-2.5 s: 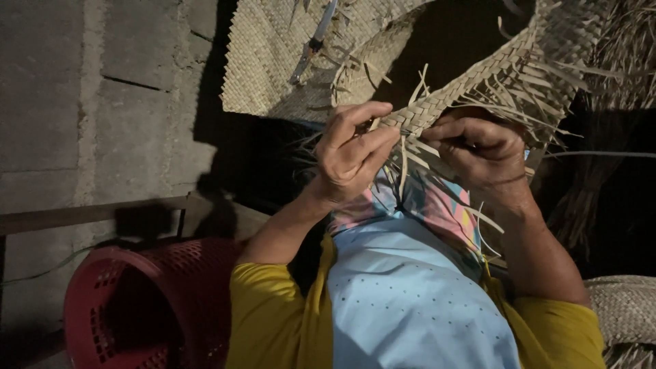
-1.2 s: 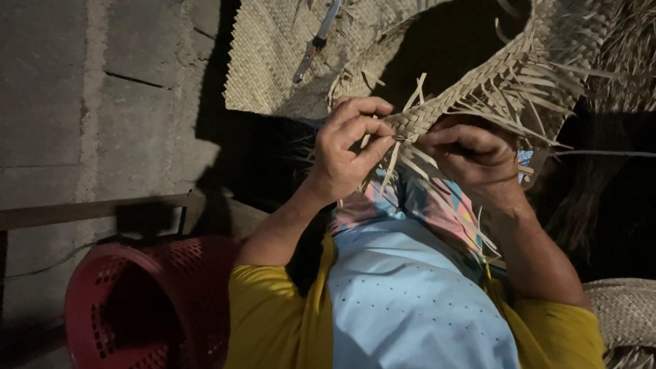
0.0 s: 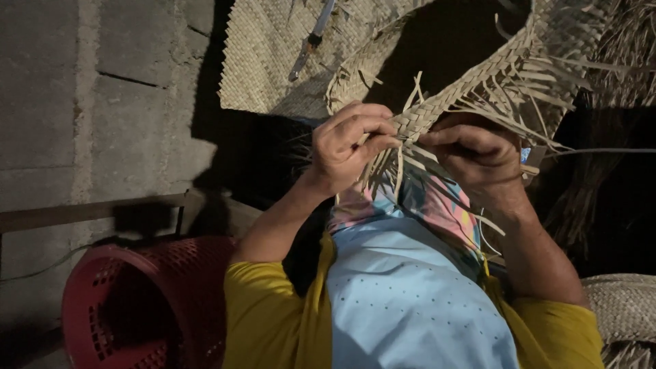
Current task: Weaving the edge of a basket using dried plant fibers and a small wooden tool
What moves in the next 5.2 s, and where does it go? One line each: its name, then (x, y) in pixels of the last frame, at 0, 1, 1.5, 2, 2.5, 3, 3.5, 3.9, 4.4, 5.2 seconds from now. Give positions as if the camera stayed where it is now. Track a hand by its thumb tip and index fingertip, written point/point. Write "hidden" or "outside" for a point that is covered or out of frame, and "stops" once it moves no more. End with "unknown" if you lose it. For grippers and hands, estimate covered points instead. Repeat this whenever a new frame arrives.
woven fiber basket: (466, 82) (465, 80) (463, 72) (463, 71) (458, 70) stops
small wooden weaving tool: (529, 169) (531, 170) (528, 178) (533, 185) (551, 186) (540, 180) (538, 177) stops
left hand: (399, 137)/(395, 128) (395, 135)/(396, 121) (394, 134)/(382, 89) (392, 125)/(392, 108) (390, 144)/(391, 120) stops
right hand: (431, 149)/(424, 139) (433, 150)/(424, 138) (438, 140)/(414, 134) (449, 127)/(427, 130) (444, 161)/(431, 154) (440, 162)/(429, 144) (434, 157)/(424, 142) (439, 151)/(428, 142) stops

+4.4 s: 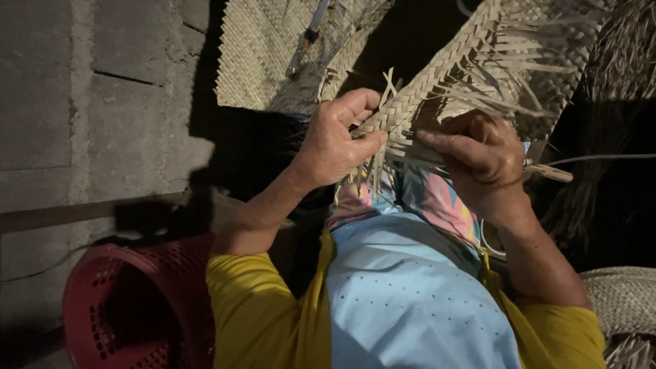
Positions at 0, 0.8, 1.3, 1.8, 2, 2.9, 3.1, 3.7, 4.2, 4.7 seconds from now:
small wooden weaving tool: (534, 169) (533, 170) (533, 159) (545, 162) (533, 153) (531, 150) (529, 149) (524, 151) (513, 156) (524, 152)
left hand: (381, 137)/(386, 115) (383, 140)/(388, 117) (394, 139)/(390, 106) (392, 139)/(393, 107) (393, 133)/(393, 88) (385, 136)/(383, 82) (401, 122)/(414, 127) (397, 158)/(403, 151) (384, 123)/(383, 119) (382, 130)/(376, 128)
right hand: (437, 148)/(421, 139) (438, 149)/(423, 141) (427, 146)/(411, 144) (443, 146)/(409, 146) (437, 142)/(423, 136) (435, 142)/(428, 133) (434, 143)/(427, 132) (421, 133)/(411, 128) (410, 138)/(401, 128) (429, 141)/(425, 132)

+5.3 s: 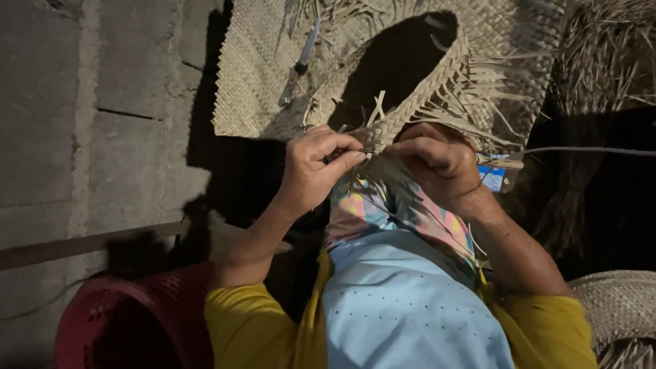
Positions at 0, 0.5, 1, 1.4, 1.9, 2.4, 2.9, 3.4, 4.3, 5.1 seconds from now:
small wooden weaving tool: (494, 162) (491, 168) (489, 167) (490, 177) (498, 186) (504, 186) (506, 186) (507, 183) (509, 177) (502, 162)
left hand: (363, 155)/(359, 148) (366, 155)/(362, 147) (374, 155)/(369, 144) (359, 137)/(354, 126) (360, 149)/(370, 142) (372, 152)/(368, 137) (349, 136)/(364, 135) (359, 147)/(351, 115) (360, 152)/(363, 105) (367, 156)/(377, 110)
right hand: (401, 155)/(390, 152) (405, 158)/(396, 154) (400, 158)/(390, 153) (403, 155)/(384, 144) (431, 156)/(393, 147) (430, 156)/(401, 154) (437, 150)/(411, 150) (443, 170)/(427, 153) (416, 162)/(389, 155) (411, 153)/(394, 155)

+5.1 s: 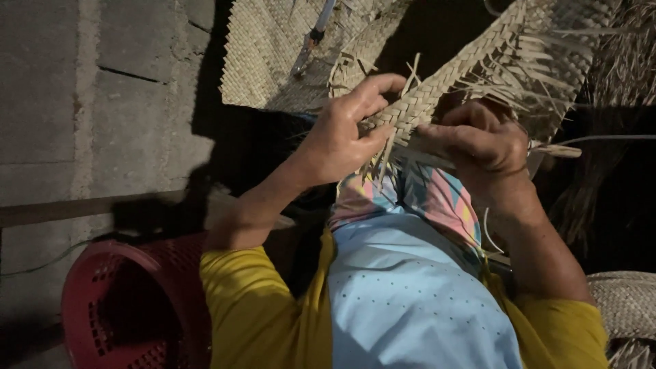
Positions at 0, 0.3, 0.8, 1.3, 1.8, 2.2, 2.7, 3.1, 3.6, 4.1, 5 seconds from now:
small wooden weaving tool: (541, 149) (545, 144) (542, 143) (539, 146) (533, 147) (534, 148) (533, 141) (537, 143) (537, 148) (535, 162) (549, 171)
left hand: (391, 135)/(408, 83) (381, 130)/(403, 88) (400, 135)/(408, 82) (416, 164)/(405, 148) (411, 154)/(409, 129) (388, 119)/(394, 122) (391, 130)/(384, 125) (397, 128)/(391, 121) (409, 123)/(406, 110) (401, 109)/(393, 77) (396, 139)/(401, 100)
right hand: (438, 134)/(421, 135) (440, 140)/(432, 134) (431, 132)/(431, 129) (429, 128)/(430, 125) (425, 134)/(420, 132) (426, 130)/(419, 128) (424, 132)/(423, 127) (428, 128)/(428, 128) (432, 127)/(428, 128) (442, 142)/(416, 128) (453, 128)/(430, 119)

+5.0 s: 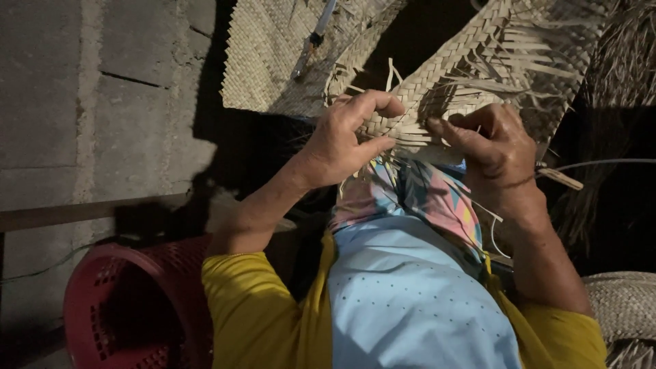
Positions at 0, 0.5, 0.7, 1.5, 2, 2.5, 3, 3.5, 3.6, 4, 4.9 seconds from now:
small wooden weaving tool: (547, 172) (552, 172) (551, 174) (552, 166) (559, 166) (546, 154) (545, 143) (546, 140) (544, 140) (542, 140) (534, 143)
left hand: (395, 140)/(399, 102) (386, 124)/(399, 107) (391, 134)/(397, 111) (383, 136)/(408, 105) (386, 135)/(407, 108) (385, 135)/(411, 109) (379, 132)/(401, 96) (389, 140)/(406, 83) (394, 149)/(413, 97) (403, 147)/(409, 140) (397, 145)/(398, 145)
right hand: (452, 129)/(429, 121) (445, 144)/(439, 124) (440, 148)/(446, 124) (440, 156)/(421, 135) (431, 145)/(416, 136) (429, 144)/(417, 139) (434, 141)/(434, 134) (436, 142)/(438, 136) (433, 146)/(434, 139) (434, 145)/(432, 138) (421, 136)/(424, 133)

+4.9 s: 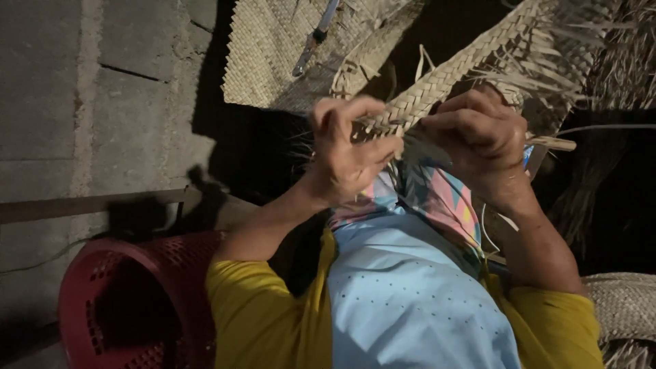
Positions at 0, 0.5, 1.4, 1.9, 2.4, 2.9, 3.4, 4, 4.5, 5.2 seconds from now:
small wooden weaving tool: (539, 141) (531, 142) (529, 139) (533, 144) (534, 157) (540, 166) (548, 167) (550, 167) (534, 219) (547, 174)
left hand: (400, 142)/(401, 142) (404, 120)/(403, 113) (390, 134)/(383, 124) (397, 127)/(388, 123) (402, 115)/(391, 102) (388, 113)/(406, 110) (398, 135)/(398, 130) (397, 131)/(396, 89) (391, 128)/(389, 75) (396, 131)/(391, 92)
right hand: (424, 133)/(428, 130) (420, 126)/(416, 128) (429, 121)/(421, 128) (430, 117)/(421, 127) (436, 130)/(415, 126) (455, 128)/(419, 120) (448, 130)/(423, 125) (457, 130)/(427, 123) (506, 205)/(480, 149) (450, 146)/(451, 114)

